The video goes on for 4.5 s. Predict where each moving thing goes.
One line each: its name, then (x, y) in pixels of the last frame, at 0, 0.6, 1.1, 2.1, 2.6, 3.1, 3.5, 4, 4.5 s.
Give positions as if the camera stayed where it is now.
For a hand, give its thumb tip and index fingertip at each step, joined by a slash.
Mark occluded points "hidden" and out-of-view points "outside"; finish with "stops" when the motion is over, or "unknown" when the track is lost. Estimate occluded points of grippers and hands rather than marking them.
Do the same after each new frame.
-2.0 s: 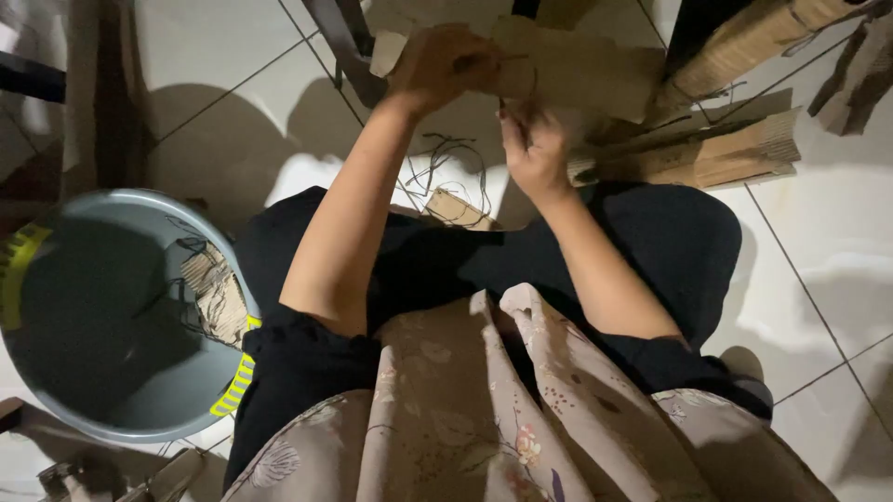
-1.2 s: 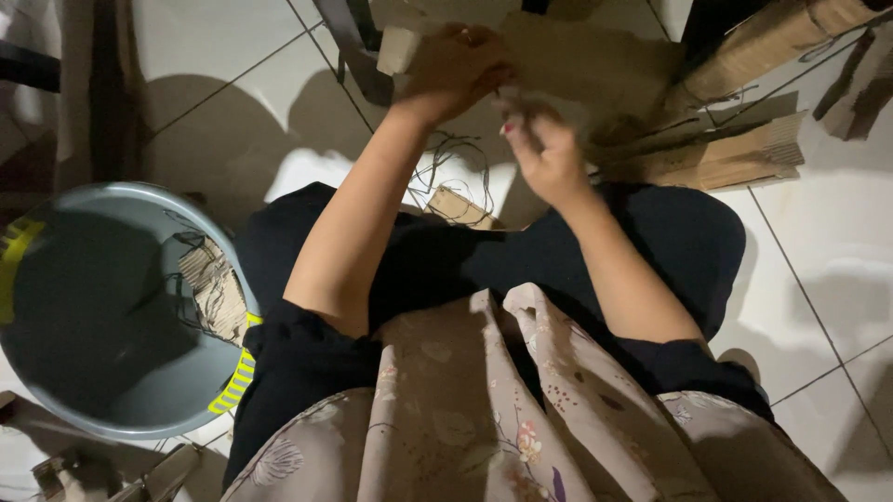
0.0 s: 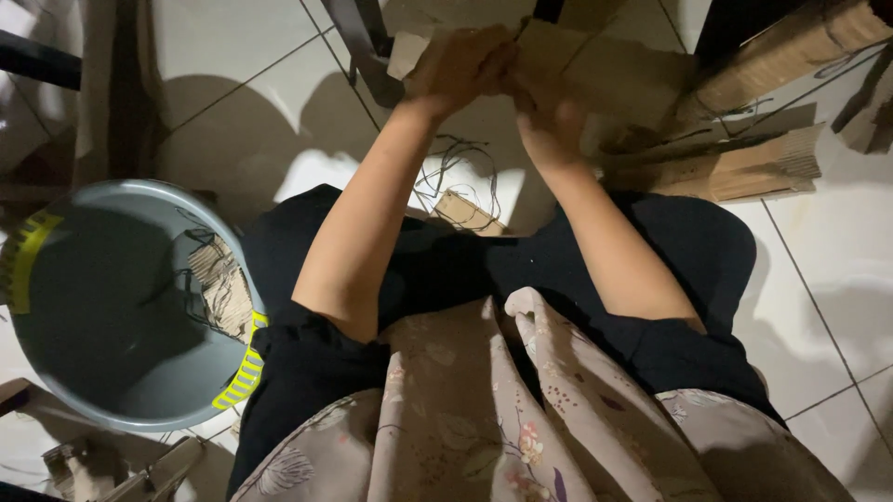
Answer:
black string: (513, 63) (517, 78) (517, 79) (506, 79) (498, 67) (496, 61) (500, 57) (534, 54) (511, 50)
left hand: (507, 47)/(491, 60) (507, 84)/(503, 76) (509, 90)/(508, 80) (489, 25)/(484, 36) outside/(483, 24) unknown
right hand: (517, 83)/(509, 70) (513, 89)/(516, 97) (526, 74)/(532, 93) (515, 119)/(522, 135) (505, 88)/(498, 94) (499, 76)/(507, 104) (497, 73)/(506, 98) (579, 63)/(587, 77) (543, 24)/(541, 3)

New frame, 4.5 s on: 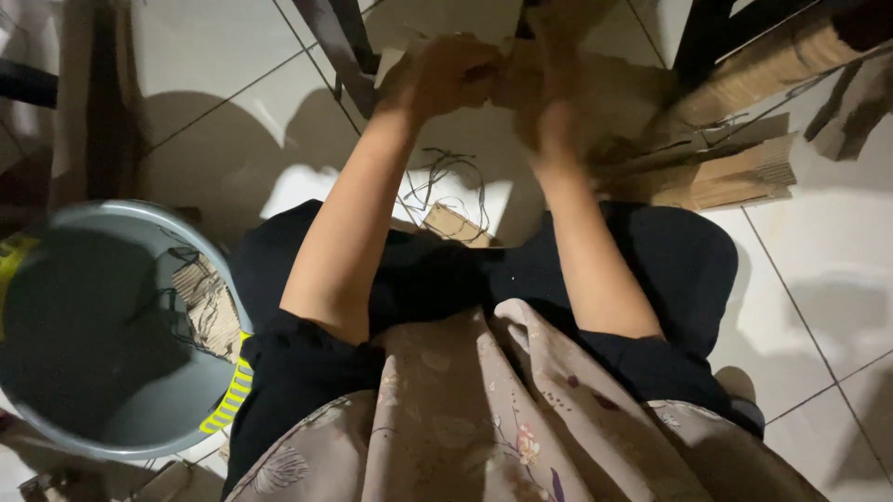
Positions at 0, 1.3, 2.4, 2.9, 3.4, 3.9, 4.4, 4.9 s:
black string: (502, 70) (495, 72) (492, 72) (490, 98) hidden hidden hidden hidden
black string: hidden hidden hidden hidden (448, 164) (452, 161) (452, 154) (517, 192)
left hand: (487, 74)/(491, 83) (478, 81)/(486, 42) (479, 78)/(485, 81) (475, 67)/(461, 74) unknown
right hand: (533, 47)/(531, 26) (514, 83)/(511, 96) (504, 72)/(497, 73) (518, 122)/(496, 121) (516, 176)/(523, 182) (484, 164)/(488, 168) (481, 165)/(476, 164) (524, 155)/(531, 157)

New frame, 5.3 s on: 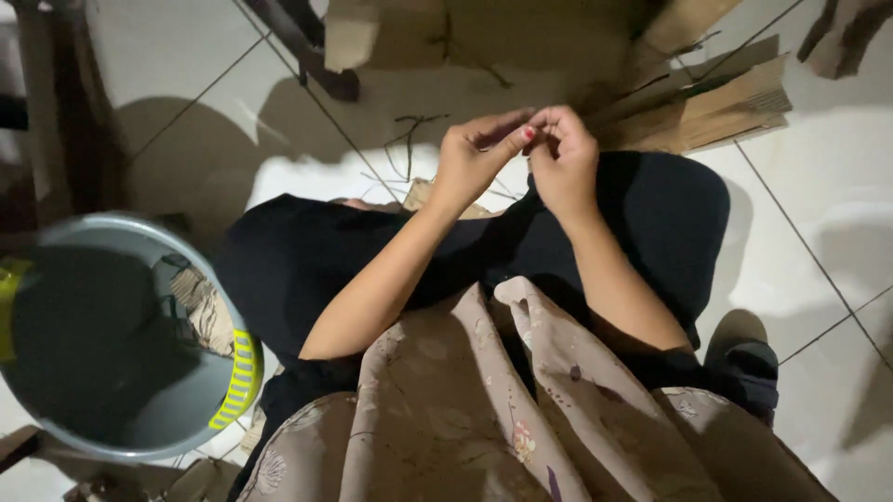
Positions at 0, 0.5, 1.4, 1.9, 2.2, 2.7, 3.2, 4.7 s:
black string: (534, 132) (572, 64) (581, 73) (569, 76) (571, 79) (592, 75) (597, 60) (582, 57)
left hand: (537, 129)/(533, 112) (580, 12)/outside unknown
right hand: (533, 128)/(530, 124) (563, 104)/(559, 108) (586, 100)/(590, 91) (573, 113)/(562, 107) (570, 108)/(571, 125) (600, 109)/(589, 125) (606, 69)/(591, 74) (584, 73)/(607, 98)

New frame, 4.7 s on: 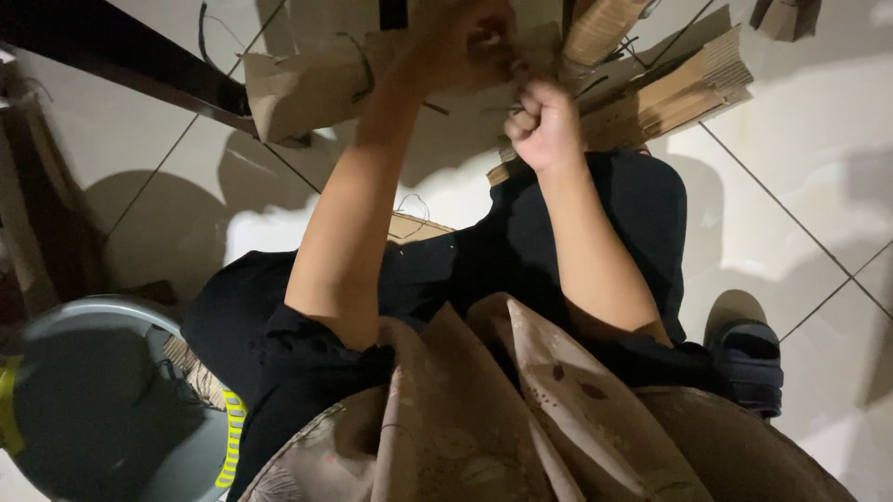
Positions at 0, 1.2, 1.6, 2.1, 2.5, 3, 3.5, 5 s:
black string: (513, 72) (499, 59) (498, 50) (500, 51) (502, 47) (501, 50) (511, 31) (513, 54)
left hand: (511, 58)/(507, 44) outside outside (466, 55)/(465, 57) (489, 58)/(496, 64) (509, 78)/(493, 72) (503, 46)/(495, 68) (500, 52)/(509, 48)
right hand: (523, 85)/(550, 105) (521, 94)/(530, 120) (511, 89)/(531, 117) (517, 86)/(540, 101) (509, 78)/(544, 104) (501, 50)/(529, 83) (525, 75)/(534, 37) (516, 64)/(510, 55)

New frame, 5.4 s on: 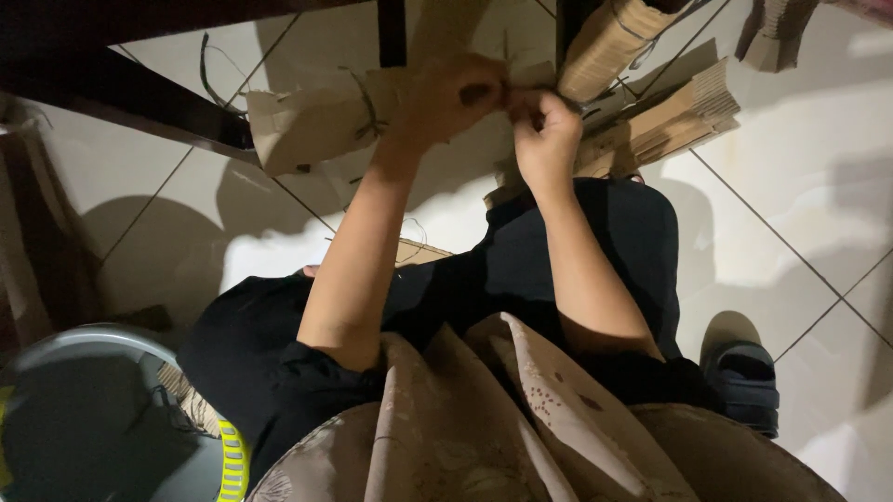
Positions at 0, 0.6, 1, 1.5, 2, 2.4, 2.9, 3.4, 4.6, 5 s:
black string: (508, 84) (489, 102) stops
black string: hidden hidden (359, 228) (363, 213) (364, 203) (345, 211) (350, 212) (383, 210) (284, 209) (272, 217)
left hand: (498, 93)/(492, 103) (469, 108)/(482, 80) (337, 267)/(329, 246) (336, 261)/(339, 234) (320, 239)/(337, 215) (367, 209)/(377, 206) (332, 215)/(347, 202) (298, 231)/(315, 203) (299, 125)/(270, 64) (303, 141)/(311, 124)
right hand: (518, 110)/(509, 105) (488, 173)/(492, 169) (457, 209)/(454, 203) (391, 218)/(387, 217) (428, 188)/(417, 185) (384, 203)/(397, 204) (408, 211)/(405, 223) (438, 189)/(434, 194) (337, 171)/(334, 192) (322, 157)/(329, 186)

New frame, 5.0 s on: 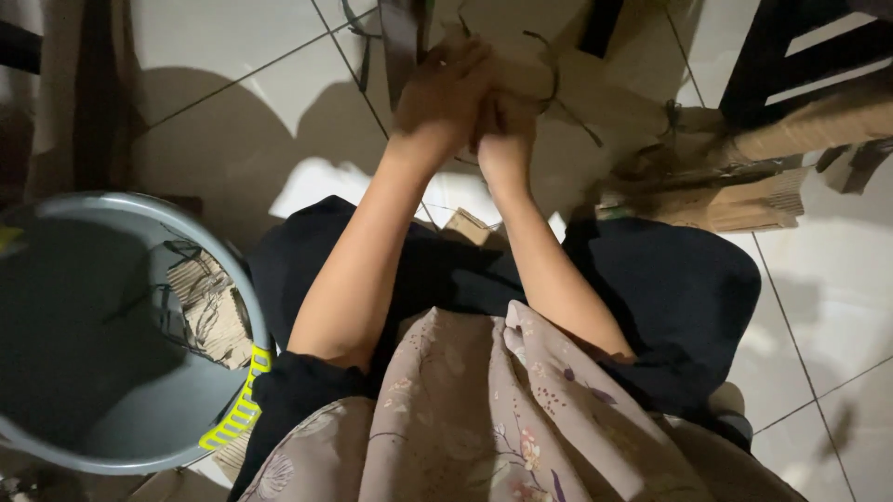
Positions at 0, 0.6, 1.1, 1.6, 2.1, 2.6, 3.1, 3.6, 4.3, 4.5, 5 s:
black string: (472, 146) (484, 119) (467, 128) (485, 119) (489, 123) (493, 115) (491, 74) (487, 72) (488, 57) (491, 58) (483, 71)
left hand: (475, 83)/(493, 70) (536, 59)/(473, 81) (521, 60)/(478, 84) (439, 72)/(469, 70) (485, 84)/(485, 86) (479, 101)/(499, 101) (479, 84)/(474, 97) (480, 73)/(471, 88) (486, 64)/(474, 76) (485, 65)/(481, 66) (477, 97)/(477, 90)
right hand: (488, 107)/(488, 138) (481, 129)/(476, 124) (461, 135)/(461, 148) (476, 124)/(467, 130) (496, 141)/(481, 147) (513, 132)/(497, 126) (501, 96)/(493, 82) (492, 87)/(488, 76) (490, 95)/(483, 81) (490, 92)/(478, 84) (496, 95)/(487, 100)

